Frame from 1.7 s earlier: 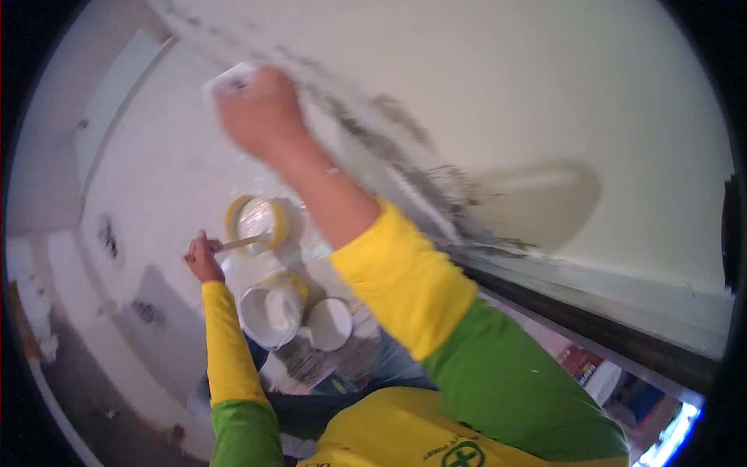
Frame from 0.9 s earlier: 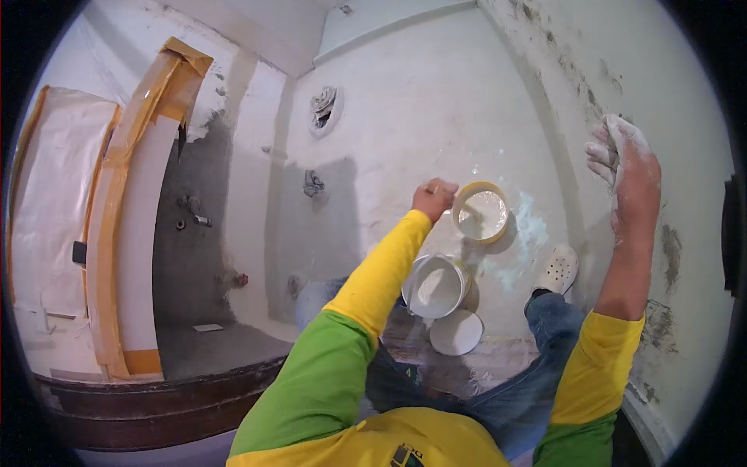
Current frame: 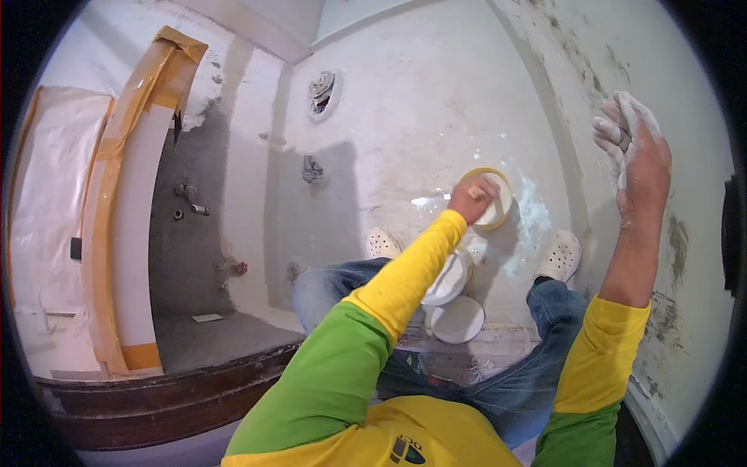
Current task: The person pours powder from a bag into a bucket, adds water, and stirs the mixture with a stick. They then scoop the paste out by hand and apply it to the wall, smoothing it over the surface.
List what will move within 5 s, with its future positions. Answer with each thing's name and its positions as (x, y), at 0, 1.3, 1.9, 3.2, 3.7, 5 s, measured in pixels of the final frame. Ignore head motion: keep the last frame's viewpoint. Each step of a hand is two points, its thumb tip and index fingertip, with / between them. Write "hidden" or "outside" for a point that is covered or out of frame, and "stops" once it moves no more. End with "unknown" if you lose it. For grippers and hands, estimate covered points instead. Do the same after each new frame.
wooden stirring stick: (484, 195) (472, 184) (462, 194) (474, 201) (474, 190) (464, 192)
left hand: (489, 195)/(492, 194) (469, 182)/(473, 179) (459, 183)/(462, 181) (472, 202)/(475, 198) (476, 193)/(479, 192) (465, 193)/(468, 189)

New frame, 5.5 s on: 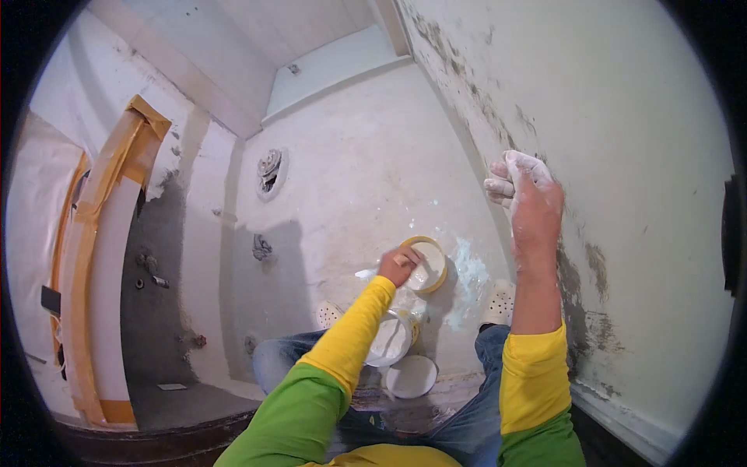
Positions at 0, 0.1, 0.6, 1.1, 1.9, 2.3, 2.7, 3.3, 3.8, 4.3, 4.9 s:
left hand: (413, 262)/(416, 263) (416, 277)/(418, 275) (408, 263)/(410, 262) (408, 265)/(412, 263) (407, 274)/(407, 269) (397, 260)/(400, 255) (398, 262)/(398, 260) (406, 277)/(406, 272) (408, 252)/(409, 249) (417, 269)/(420, 268) (403, 261)/(407, 260)

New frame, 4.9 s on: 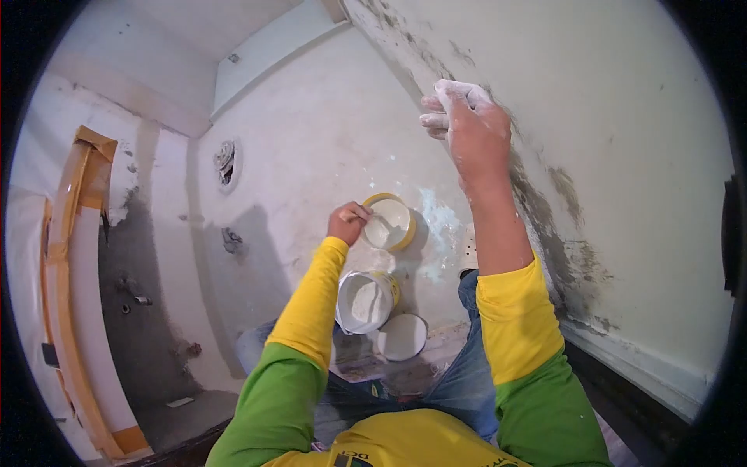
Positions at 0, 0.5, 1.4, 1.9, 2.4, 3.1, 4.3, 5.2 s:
wooden stirring stick: (365, 215) (329, 221) (317, 228) (364, 236) (378, 224) (359, 247) (381, 200) (348, 201)
left hand: (363, 221)/(367, 219) (299, 228)/(291, 226) (284, 234)/(276, 233) (357, 236)/(354, 232) (381, 229)/(383, 226) (358, 268)/(347, 239) (229, 220)/(233, 214) (230, 218)/(233, 210)
right hand: (445, 86)/(436, 91) (454, 86)/(441, 91) (453, 87)/(440, 95) (453, 88)/(439, 98) (437, 92)/(428, 101) (360, 255)/(366, 245) (372, 205)/(376, 203) (337, 209)/(347, 205)

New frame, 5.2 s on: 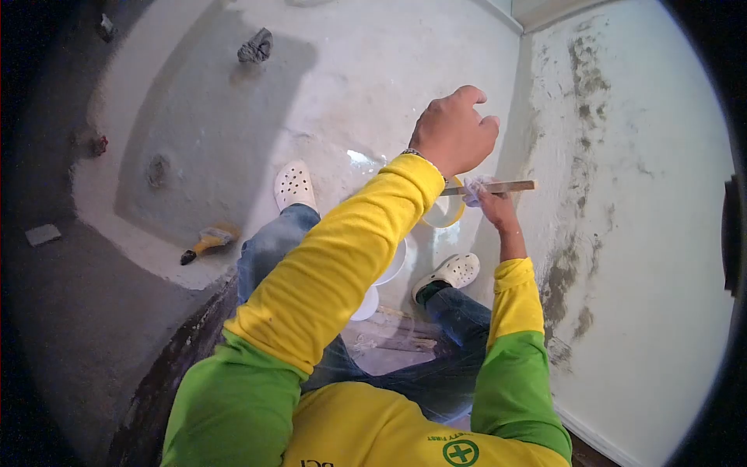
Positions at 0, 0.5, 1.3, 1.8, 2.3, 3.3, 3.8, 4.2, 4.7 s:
wooden stirring stick: (486, 188) (481, 225) (471, 207) (472, 207) (473, 206) (471, 194) (472, 200) (474, 204) (463, 198)
left hand: (495, 121)/(475, 101) (497, 117)/(477, 97) (497, 118)/(477, 99) (596, 229)/(587, 198) outside/(616, 424) outside/(601, 432) (548, 169)/(555, 161) (475, 54)/(480, 80) (467, 45)/(475, 73)
right hand: (472, 182)/(473, 184) (480, 213)/(478, 215) (456, 201)/(455, 199) (461, 203)/(463, 197) (468, 200)/(465, 201) (462, 192)/(462, 186) (460, 206)/(467, 194) (463, 199)/(460, 196) (453, 194)/(452, 187)

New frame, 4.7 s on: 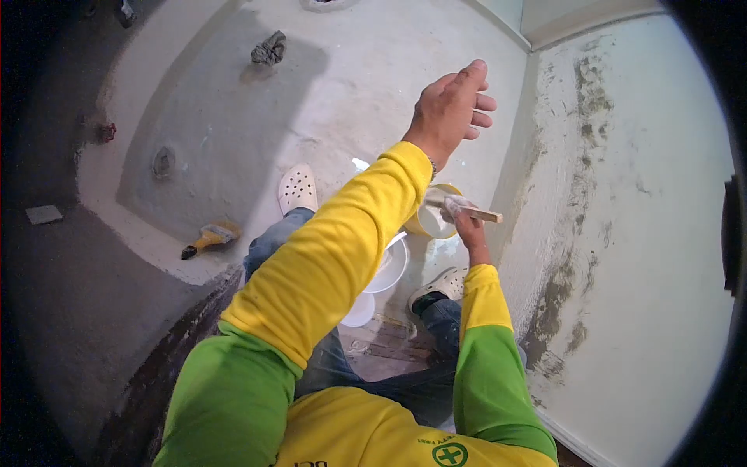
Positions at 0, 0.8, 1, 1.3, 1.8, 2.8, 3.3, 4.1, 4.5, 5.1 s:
wooden stirring stick: (465, 210) (471, 227) (498, 242) (522, 258) (524, 261) (505, 264) (527, 275) (477, 239) (476, 239) (476, 246)
left hand: (478, 63)/(483, 90) (471, 54)/(481, 80) (463, 49)/(474, 73) (464, 53)/(475, 75) (463, 51)/(474, 73) (456, 43)/(471, 67) (457, 44)/(474, 69) (479, 57)/(486, 80) (536, 432)/(558, 335) (519, 433)/(583, 359)
right hand: (455, 206)/(454, 200) (468, 219)/(464, 212) (507, 239)/(503, 230) (538, 259)/(533, 250) (540, 262)/(535, 251) (530, 280)/(523, 273) (549, 302)/(544, 293) (491, 232)/(485, 231) (485, 256)/(478, 250) (403, 245)/(394, 243)

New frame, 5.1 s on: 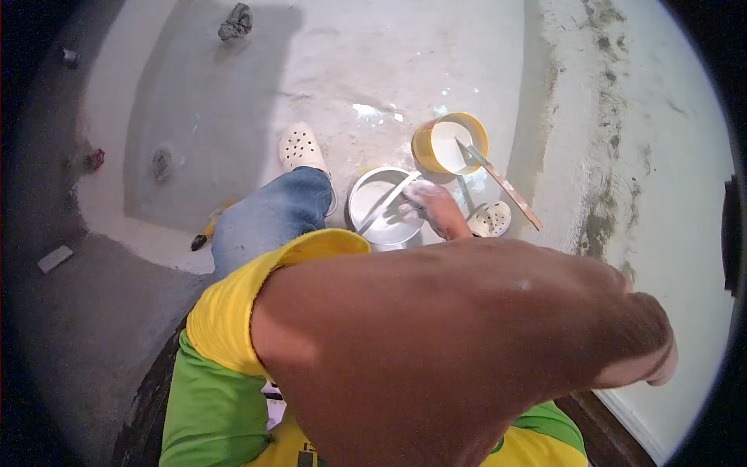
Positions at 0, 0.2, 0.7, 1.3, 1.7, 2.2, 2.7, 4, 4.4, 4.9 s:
left hand: outside/(652, 377) outside/(646, 367) (569, 448)/(649, 315) (571, 96)/(563, 89) (503, 30)/(503, 38) (514, 30)/(511, 38) (524, 41)/(519, 46) (523, 35)/(523, 41) (501, 29)/(501, 33) (495, 21)/(492, 23)
right hand: (417, 187)/(408, 187) (380, 194)/(377, 189) (366, 220)/(368, 215) (373, 220)/(369, 215) (380, 203)/(382, 203) (374, 201)/(379, 193) (374, 212)/(373, 208) (362, 191)/(368, 192) (375, 185)/(366, 188) (398, 188)/(386, 185)

